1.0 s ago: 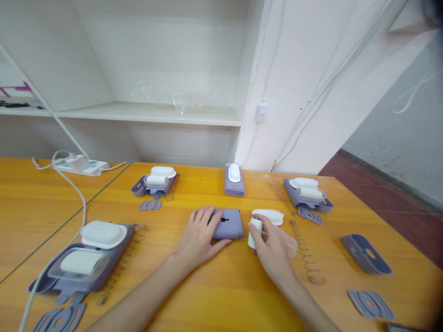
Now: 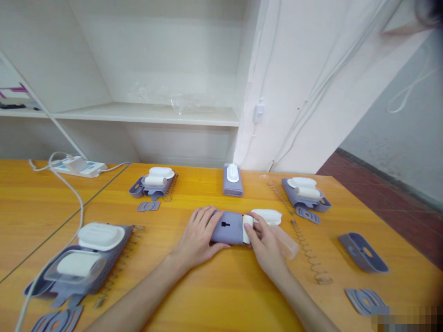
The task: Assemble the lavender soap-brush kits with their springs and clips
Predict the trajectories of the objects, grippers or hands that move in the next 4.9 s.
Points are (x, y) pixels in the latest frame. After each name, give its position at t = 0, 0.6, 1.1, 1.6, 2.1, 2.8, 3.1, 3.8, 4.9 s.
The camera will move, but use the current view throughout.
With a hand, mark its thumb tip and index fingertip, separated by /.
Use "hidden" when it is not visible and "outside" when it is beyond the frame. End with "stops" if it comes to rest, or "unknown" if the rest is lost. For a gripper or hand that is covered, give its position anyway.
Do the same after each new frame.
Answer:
lavender soap-brush body: (225, 228) (224, 227) (224, 225) (225, 220) (222, 216) (218, 213) (214, 210) (226, 225) (228, 228)
white roller: (248, 229) (246, 228) (245, 227) (246, 219) (241, 213) (237, 207) (232, 202) (246, 224) (250, 227)
clear plastic roller cap: (285, 242) (285, 242) (285, 242) (285, 242) (301, 241) (252, 246) (248, 243) (255, 222) (250, 228)
left hand: (228, 246)/(224, 213) (227, 242)/(222, 210) (228, 242)/(224, 209) (228, 236)/(222, 204) (226, 232)/(219, 203) (223, 228)/(213, 200) (220, 224)/(210, 198) (228, 243)/(225, 209) (233, 247)/(231, 214)
right hand: (247, 224)/(246, 214) (235, 242)/(243, 213) (236, 238)/(244, 210) (235, 239)/(233, 226) (263, 226)/(269, 214) (244, 239)/(243, 228) (245, 249)/(240, 221) (257, 223)/(266, 215) (247, 229)/(251, 211)

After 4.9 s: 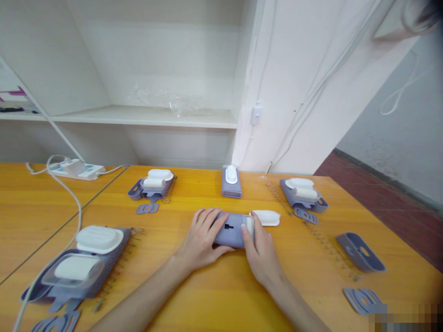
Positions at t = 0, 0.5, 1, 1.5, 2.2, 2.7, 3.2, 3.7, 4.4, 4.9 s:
white roller: (249, 228) (243, 222) (251, 240) hidden hidden hidden hidden hidden hidden hidden
clear plastic roller cap: (249, 229) (244, 223) (251, 241) (253, 241) (251, 239) (250, 238) (252, 237) (253, 236) (253, 237) (253, 230)
white oval brush head: (266, 218) (258, 218) (248, 218) (233, 226) (224, 226) (226, 224) (229, 223) (229, 224) (232, 224) (229, 218)
left hand: (232, 248)/(230, 215) (229, 241)/(224, 211) (232, 254)/(227, 212) (226, 237)/(226, 217) (222, 234)/(224, 214) (224, 231)/(217, 211) (228, 243)/(219, 216) (228, 245)/(218, 218) (230, 240)/(221, 217) (228, 232)/(219, 221)
right hand: (246, 230)/(250, 212) (263, 225)/(262, 211) (253, 226)/(251, 212) (245, 233)/(247, 210) (234, 237)/(236, 218) (235, 234)/(238, 221) (237, 233)/(238, 218) (239, 233)/(240, 220) (238, 231)/(241, 216) (236, 231)/(243, 214)

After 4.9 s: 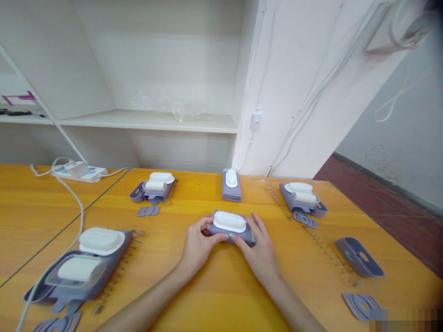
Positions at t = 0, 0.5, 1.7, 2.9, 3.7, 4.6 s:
lavender soap-brush body: (229, 230) (228, 230) (223, 229) (220, 222) stops
white roller: hidden hidden (248, 228) (244, 209) stops
clear plastic roller cap: (252, 233) (250, 234) (249, 230) (246, 210) stops
white oval brush head: (229, 221) (228, 221) (224, 220) (222, 212) stops
lavender slotted clip plate: (363, 307) (363, 307) (316, 282) (249, 274) (229, 241) (226, 237)
long metal spring: (332, 256) (332, 256) (332, 256) (272, 248) (263, 245) (256, 230)
left hand: (228, 235)/(219, 224) (225, 232)/(218, 218) (222, 231)/(214, 216) (255, 297)/(245, 275) (232, 243)/(235, 243) (229, 236)/(229, 230)
right hand: (236, 234)/(243, 218) (234, 235)/(243, 216) (272, 275)/(273, 252) (269, 249)/(268, 228) (257, 241)/(254, 235) (241, 230)/(249, 228)

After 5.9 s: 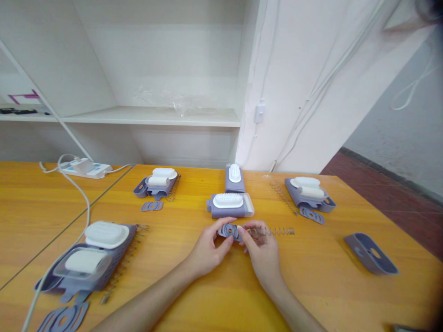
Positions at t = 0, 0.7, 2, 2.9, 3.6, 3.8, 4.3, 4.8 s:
long metal spring: (269, 231) (267, 231) (251, 235) (257, 245) (253, 247) (248, 234) (239, 220) (242, 237)
left hand: (234, 238)/(235, 220) (234, 237)/(236, 220) (229, 234)/(231, 215) (231, 234)/(228, 209) (232, 232)/(233, 212) (233, 234)/(235, 215) (231, 226)/(233, 210) (234, 231)/(238, 215)
right hand: (240, 228)/(245, 228) (239, 229)/(244, 230) (235, 236)/(232, 226) (234, 235)/(234, 226) (235, 235)/(235, 225) (233, 234)/(236, 229) (237, 227)/(235, 224) (237, 228)/(235, 224)

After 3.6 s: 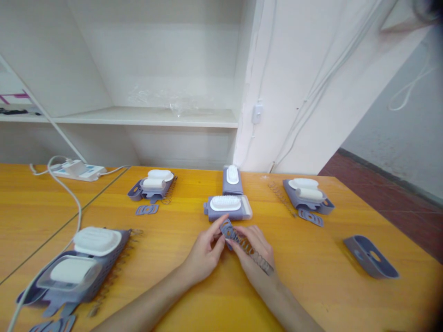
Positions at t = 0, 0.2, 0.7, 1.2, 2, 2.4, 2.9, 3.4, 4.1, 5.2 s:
white roller: (246, 207) (246, 207) (246, 207) (246, 207) (246, 207) (246, 205) (243, 216) stops
clear plastic roller cap: (248, 207) (248, 207) (248, 207) (248, 207) (248, 207) (247, 206) (244, 217) stops
lavender slotted clip plate: (228, 233) (229, 235) (227, 233) (230, 239) (227, 232) (203, 220) (198, 218) (198, 219) (197, 226) (215, 241)
long metal spring: (251, 253) (246, 239) (236, 224) (240, 242) (247, 215) (201, 199) (200, 197) (195, 196) (191, 201) (235, 238)
lavender oval end cap: (371, 257) (371, 257) (371, 257) (371, 257) (371, 257) (371, 257) (371, 257) (371, 257) (369, 262) (237, 266)
left hand: (229, 236)/(230, 216) (230, 239)/(232, 219) (228, 231)/(230, 214) (231, 236)/(235, 219) (224, 228)/(227, 213) (209, 215)/(207, 211) (198, 209)/(203, 208) (196, 210)/(202, 214) (193, 216)/(202, 220) (223, 238)/(227, 224)
right hand: (232, 240)/(232, 230) (230, 239)/(233, 233) (235, 232)/(232, 228) (234, 232)/(232, 229) (233, 238)/(227, 226) (250, 227)/(247, 213) (248, 224)/(250, 211) (262, 217)/(263, 207) (351, 235)/(352, 233) (246, 227)/(240, 223)

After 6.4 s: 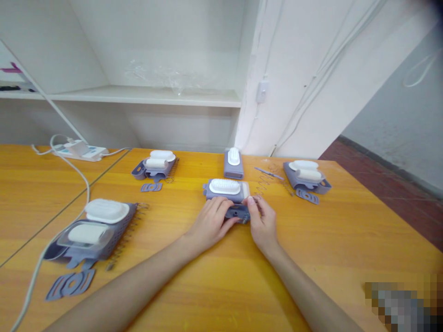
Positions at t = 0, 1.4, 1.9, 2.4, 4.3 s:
lavender slotted clip plate: (269, 172) (271, 182) (261, 184) (241, 186) (226, 154)
long metal spring: (256, 193) (258, 195) (251, 196) (240, 198) (216, 173)
lavender oval end cap: (236, 213) (238, 210) (236, 211) (237, 210) (203, 195)
left hand: (237, 219)/(237, 208) (235, 218)/(239, 204) (235, 218)/(239, 204) (235, 216)/(237, 201) (191, 183)/(205, 182)
right hand: (250, 200)/(245, 204) (244, 200)/(248, 196) (240, 201)/(242, 197) (234, 204)/(236, 202) unknown

